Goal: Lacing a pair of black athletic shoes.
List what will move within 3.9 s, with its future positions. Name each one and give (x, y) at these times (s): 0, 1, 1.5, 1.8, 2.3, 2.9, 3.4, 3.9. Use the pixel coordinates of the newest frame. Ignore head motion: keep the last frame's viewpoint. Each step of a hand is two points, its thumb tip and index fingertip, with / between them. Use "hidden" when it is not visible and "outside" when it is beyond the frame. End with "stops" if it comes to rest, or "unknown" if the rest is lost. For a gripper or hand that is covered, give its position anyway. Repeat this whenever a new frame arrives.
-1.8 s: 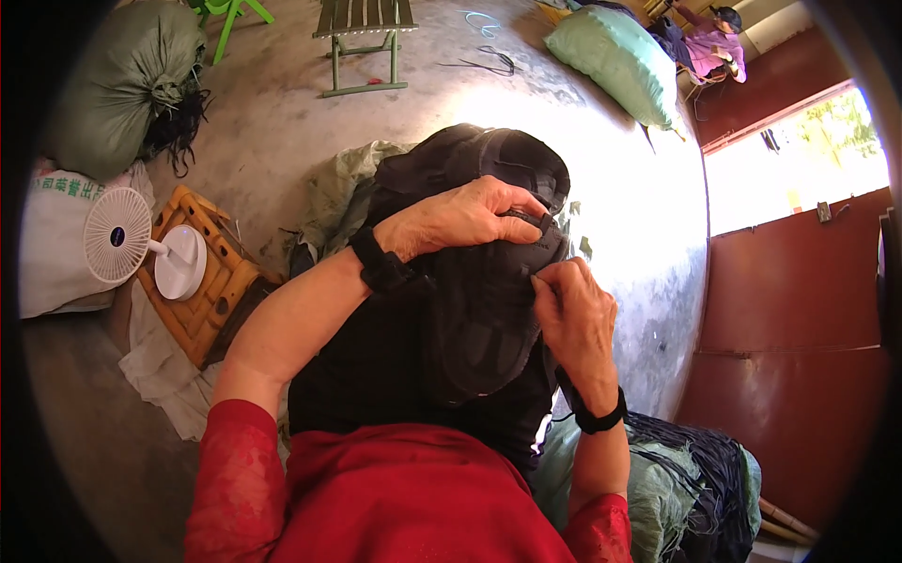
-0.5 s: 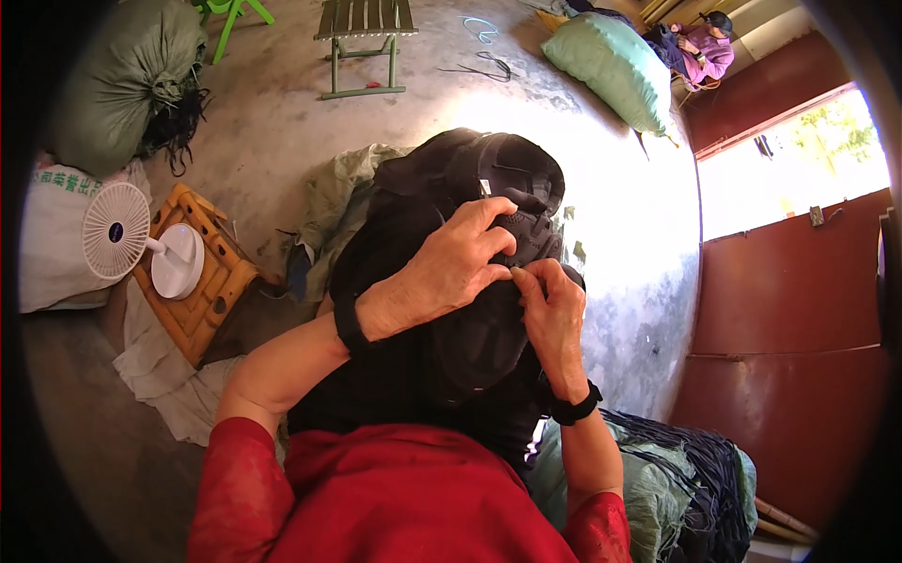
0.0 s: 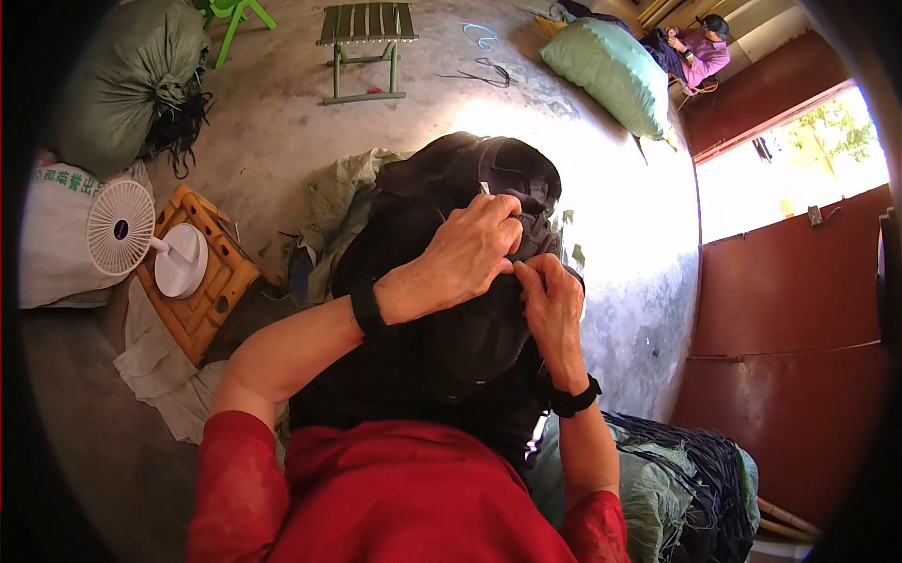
black shoelace: (514, 266) (435, 182) (516, 273) (516, 273) (507, 257) (501, 259) (496, 259) (587, 248)
left hand: (504, 267)/(506, 249) (219, 95)/(213, 95) (310, 128)/(316, 117) (479, 243)/(478, 235) (479, 259)/(475, 253) (481, 258)/(480, 253) (486, 260)/(502, 218) (478, 273)/(494, 239)
right hand: (519, 265)/(527, 275) (576, 263)/(575, 238) (567, 265)/(566, 236) (581, 256)/(576, 237) (525, 248)/(528, 239) (512, 267)/(512, 255) (505, 265)/(505, 255) (744, 239)/(749, 238)

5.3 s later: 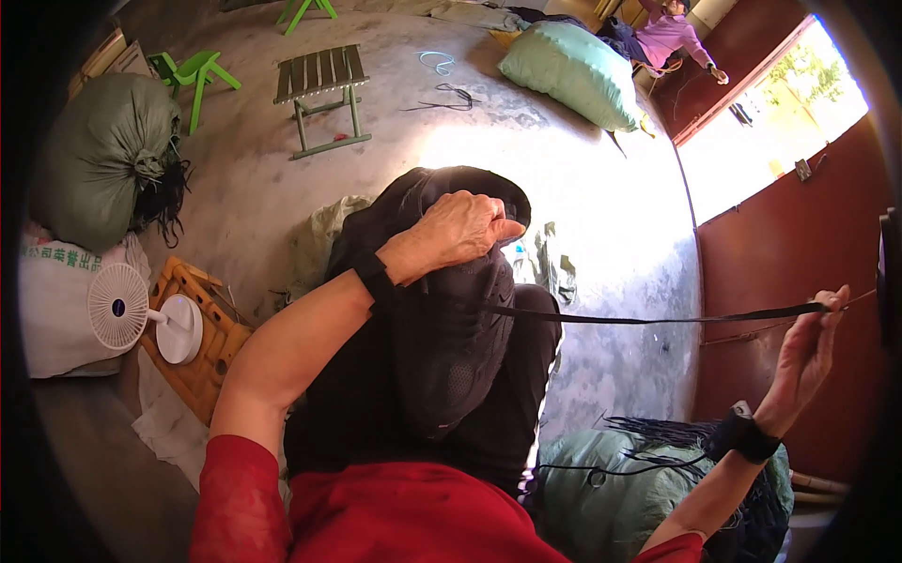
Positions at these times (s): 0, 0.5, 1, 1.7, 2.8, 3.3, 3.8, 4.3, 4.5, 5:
black athletic shoe: (459, 296) (461, 295) (460, 299) (461, 306) (472, 288) (478, 273) (466, 296) (464, 308) (460, 305) (459, 301)
black shoelace: (606, 320) (600, 320) (596, 313) (598, 336) (572, 273) (483, 244) (488, 278) (467, 311) (465, 316) (473, 309)
left hand: (518, 229)/(494, 227) (506, 252)/(504, 229) (517, 258)/(503, 239) (502, 230)/(500, 218) (294, 226)/(299, 214) (418, 197)/(424, 204) (457, 267)/(473, 268) (434, 265)/(452, 260) (302, 221)/(327, 205) (306, 230)/(315, 220)
right hand: (833, 323)/(840, 284) (778, 361)/(783, 336) (783, 343)/(786, 317) (764, 335)/(765, 310) (721, 308)/(719, 304) (525, 213)/(514, 211) (537, 307)/(532, 302) (506, 317)/(517, 287) (515, 312)/(519, 303) (536, 321)/(536, 319)

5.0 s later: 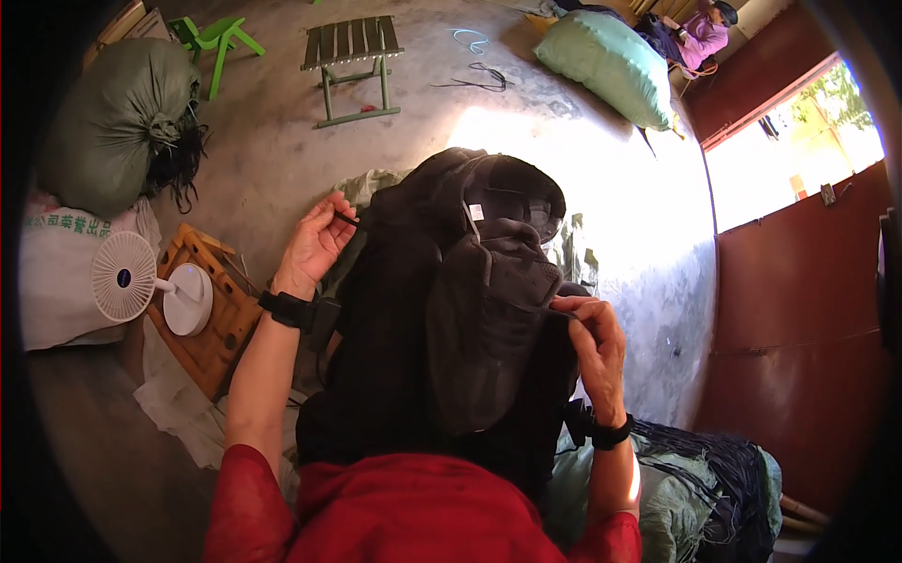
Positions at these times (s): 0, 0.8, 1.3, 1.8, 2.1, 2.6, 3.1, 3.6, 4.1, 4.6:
black shoelace: (507, 303) (504, 305) (517, 302) (515, 304) (511, 300) (507, 296) (506, 290) (515, 294) (514, 298) (547, 309)
left hand: (330, 204)/(340, 194) (310, 223)/(320, 214) (258, 193)/(266, 184) (257, 177)/(264, 173) (442, 229)/(441, 228) (451, 280)/(455, 268) (455, 262)/(450, 259) (471, 275)/(467, 274) (460, 275)/(464, 276) (472, 279)/(484, 274)
right hand: (571, 320)/(572, 318) (742, 517)/(734, 550) (706, 347)/(712, 326) (680, 345)/(677, 337) (572, 312)/(567, 299) (552, 307)/(554, 304) (551, 298)/(557, 299) (560, 304)/(565, 306) (559, 302)/(560, 268) (555, 311)/(555, 288)

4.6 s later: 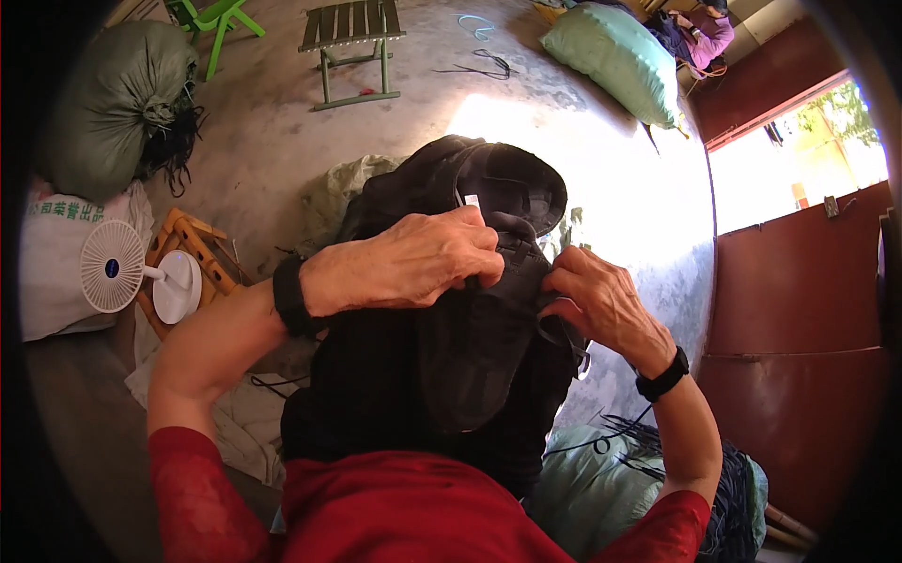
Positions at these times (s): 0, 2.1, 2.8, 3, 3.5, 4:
black shoelace: (543, 312) (565, 277) (562, 267) (595, 284) (552, 275) (522, 310)
left hand: (465, 279)/(478, 275) (521, 318)/(527, 301) (538, 303)/(546, 276) (539, 301)/(544, 259) (455, 264)/(466, 257) (489, 280)/(477, 276)
right hand: (550, 314)/(552, 291) (613, 283)/(604, 279) (579, 270)/(566, 266) (665, 263)/(651, 249) (597, 321)/(592, 310) (532, 330)/(526, 322)

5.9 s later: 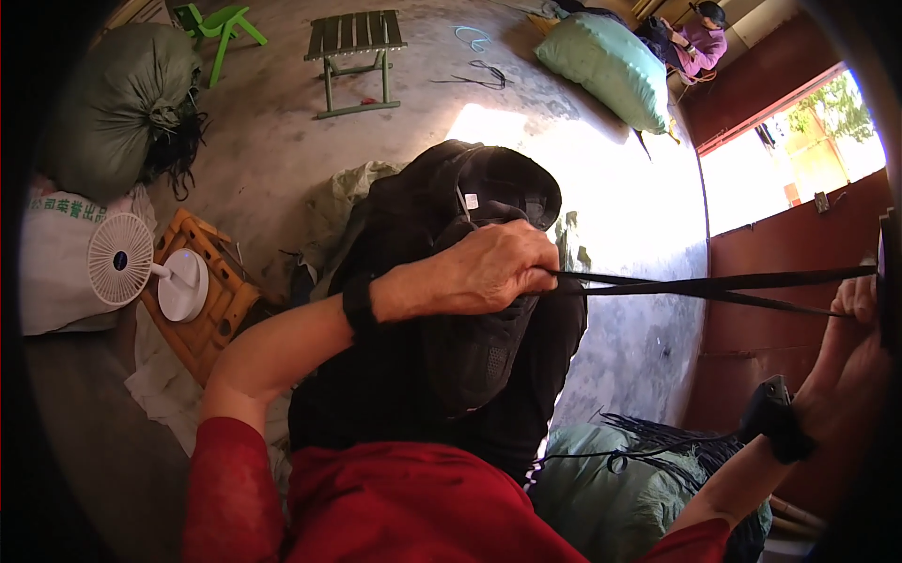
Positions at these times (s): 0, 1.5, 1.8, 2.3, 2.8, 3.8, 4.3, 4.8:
black athletic shoe: (489, 289) (495, 276) (490, 275) (488, 272) (491, 276) (494, 276) (494, 269) (493, 277)
black shoelace: (662, 287) (500, 278) (494, 276) (507, 279) (513, 280) (538, 247) (562, 263) (530, 266)
left hand: (549, 288)/(547, 274) (449, 263)/(446, 257) (445, 258)/(445, 254) (467, 252)/(462, 247) (478, 251)/(476, 249) (507, 289)/(524, 279) (540, 365)/(555, 350) (490, 311)/(513, 296)

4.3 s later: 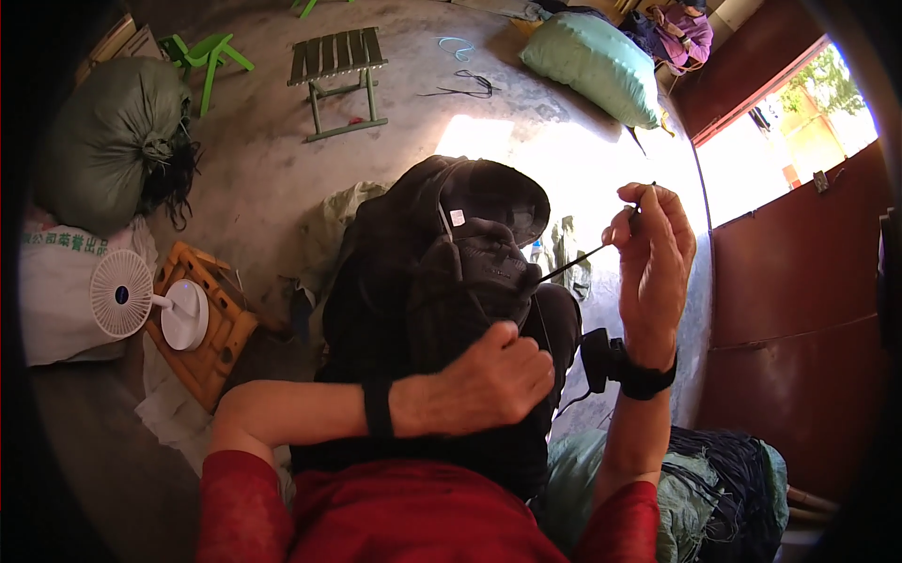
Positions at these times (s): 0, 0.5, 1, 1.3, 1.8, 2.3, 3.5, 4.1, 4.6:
black athletic shoe: (476, 289) (475, 297) (471, 294) (469, 286) (478, 284) (477, 288) (459, 295) (460, 297) (479, 296)
black shoelace: (543, 279) (514, 282) (481, 307) (512, 288) (529, 295) (541, 305) (455, 268) (460, 274) (545, 268)
left hand: (529, 383)/(543, 367) (474, 331)/(495, 315) (499, 410)/(516, 399) (477, 330)/(505, 297) (534, 366)/(518, 341) (529, 333)/(522, 326) (440, 271)/(449, 250) (433, 281)/(449, 259) (444, 271)/(470, 249)
right hand: (651, 196)/(633, 196) (589, 267)/(584, 256) (557, 277)/(552, 268) (556, 285)/(551, 268) (547, 284)/(542, 260) (547, 272)/(544, 265) (469, 274)/(460, 261) (492, 266)/(479, 264) (599, 299)/(601, 293)

